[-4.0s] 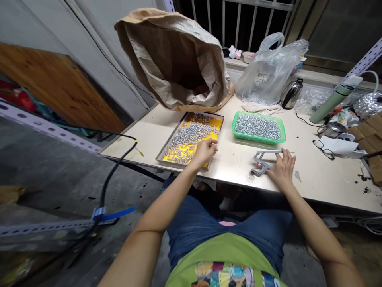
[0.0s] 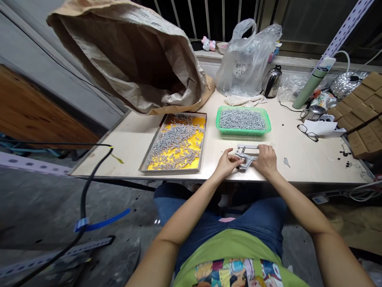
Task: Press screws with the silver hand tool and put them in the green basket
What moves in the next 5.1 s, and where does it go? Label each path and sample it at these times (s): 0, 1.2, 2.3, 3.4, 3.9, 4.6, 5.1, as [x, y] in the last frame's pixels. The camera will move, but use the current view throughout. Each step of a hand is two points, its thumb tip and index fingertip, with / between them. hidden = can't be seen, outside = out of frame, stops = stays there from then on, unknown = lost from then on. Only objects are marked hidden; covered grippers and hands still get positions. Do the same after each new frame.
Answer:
small silver screw: [242, 161] [221, 122] hidden hidden hidden hidden hidden
small silver screw: hidden hidden [230, 156] [241, 160] stops
left hand: [242, 160]/[233, 148] [221, 123]/[223, 124] [232, 154]/[229, 154] [241, 161]/[236, 149] stops

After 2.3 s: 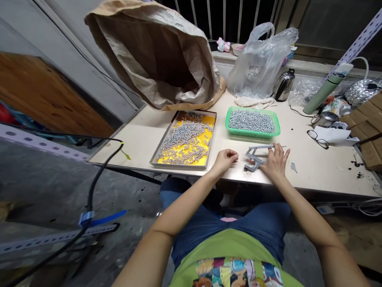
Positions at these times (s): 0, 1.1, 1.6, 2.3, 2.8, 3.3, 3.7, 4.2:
small silver screw: [238, 157] [248, 162] [248, 162] [248, 162] [248, 164] [249, 163] hidden hidden
left hand: [239, 154]/[236, 155] [247, 162]/[243, 150] [246, 163]/[244, 149] [245, 164]/[245, 148] [247, 165]/[245, 149] [249, 160]/[242, 150] [247, 155]/[245, 164] [245, 161]/[240, 167]

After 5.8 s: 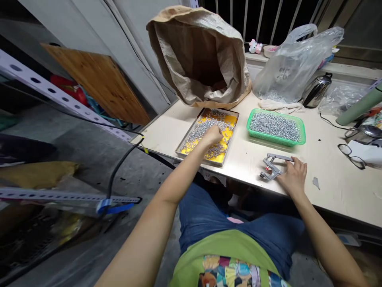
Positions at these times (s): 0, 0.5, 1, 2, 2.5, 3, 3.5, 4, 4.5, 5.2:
silver hand press tool: [273, 167] [274, 166] [274, 166] [274, 166] [268, 165] [269, 165] [269, 165] [268, 166] [266, 166] [263, 166]
left hand: [221, 136]/[223, 138] [220, 146]/[220, 140] [224, 143]/[226, 144] [214, 153]/[216, 154] [256, 163]/[251, 153] [259, 170]/[258, 155] [258, 170]/[260, 155] [258, 172]/[259, 156] [257, 173]/[257, 156] [259, 163]/[255, 167]
right hand: [271, 167]/[282, 161] [274, 167]/[283, 161] [273, 167]/[282, 162] [273, 167]/[282, 162] [269, 166]/[283, 154] [269, 166]/[284, 153] [270, 166]/[286, 154] [270, 166]/[283, 155] [268, 166]/[281, 154] [268, 166]/[273, 165]

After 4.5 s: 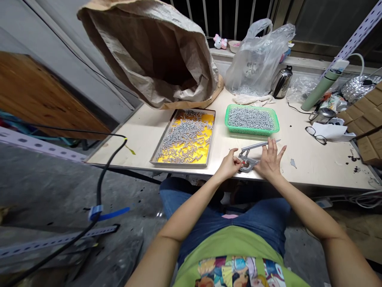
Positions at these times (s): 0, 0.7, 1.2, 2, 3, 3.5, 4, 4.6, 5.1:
small silver screw: [242, 163] [240, 160] [244, 148] hidden hidden hidden hidden hidden hidden
small silver screw: hidden hidden hidden hidden [167, 138] [239, 157] [245, 160] stops
left hand: [242, 166]/[239, 149] [242, 156]/[239, 160] [245, 144]/[242, 148] [170, 149]/[174, 149] [167, 140]/[169, 139] [243, 157]/[237, 157] [246, 162]/[243, 162] [246, 165]/[242, 164] [250, 161]/[244, 165]
right hand: [251, 157]/[261, 144] [251, 157]/[255, 155] [256, 155]/[266, 147] [255, 158]/[263, 151] [256, 157]/[263, 151] [252, 156]/[262, 142] [252, 157]/[264, 141] [254, 156]/[260, 149] [253, 154]/[257, 149]

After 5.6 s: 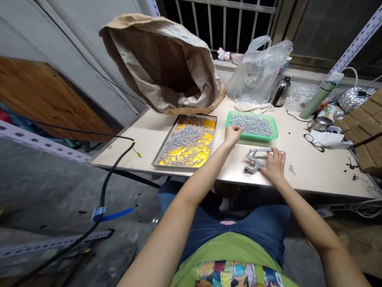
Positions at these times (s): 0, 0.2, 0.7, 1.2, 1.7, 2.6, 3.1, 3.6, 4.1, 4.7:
small silver screw: hidden hidden hidden hidden hidden hidden hidden hidden [190, 146] [219, 154]
left hand: [244, 129]/[243, 130] [244, 129]/[239, 125] [171, 152]/[175, 153] [178, 152]/[179, 151] [186, 157]/[185, 159] [180, 148]/[182, 146] [181, 149]/[182, 143] [186, 162]/[187, 161] [191, 148]/[193, 148] [220, 154]/[217, 152]
right hand: [257, 160]/[264, 153] [258, 161]/[264, 153] [255, 161]/[261, 154] [255, 162]/[261, 155] [255, 161]/[261, 155] [252, 160]/[260, 155] [254, 162]/[260, 155] [254, 162]/[259, 156] [252, 162]/[258, 152] [249, 159]/[256, 149]

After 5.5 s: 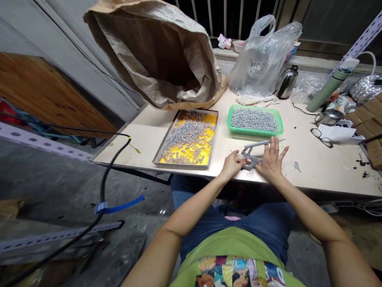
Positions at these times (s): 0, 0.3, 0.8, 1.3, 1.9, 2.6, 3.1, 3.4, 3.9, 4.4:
silver hand press tool: [252, 156] [251, 157] [248, 157] [260, 155] [260, 155] [256, 156] [254, 156] [254, 156] [249, 155] [259, 156]
small silver screw: [246, 160] [245, 161] [243, 159] [248, 144] hidden hidden hidden hidden hidden hidden
small silver screw: hidden hidden hidden hidden [196, 143] [240, 157] [247, 160] [248, 161] [247, 160] [256, 125]
left hand: [245, 163]/[240, 149] [245, 165]/[239, 150] [247, 155]/[243, 164] [250, 141]/[248, 145] [193, 146]/[199, 146] [242, 157]/[238, 157] [249, 164]/[246, 164] [249, 165]/[246, 165] [254, 156]/[248, 162] [259, 125]/[255, 127]
right hand: [253, 157]/[263, 142] [253, 157]/[262, 144] [253, 157]/[257, 155] [261, 155]/[270, 147] [260, 157]/[268, 150] [256, 156]/[266, 144] [256, 156]/[266, 143] [257, 155]/[265, 146] [254, 153]/[258, 148] [260, 156]/[270, 148]

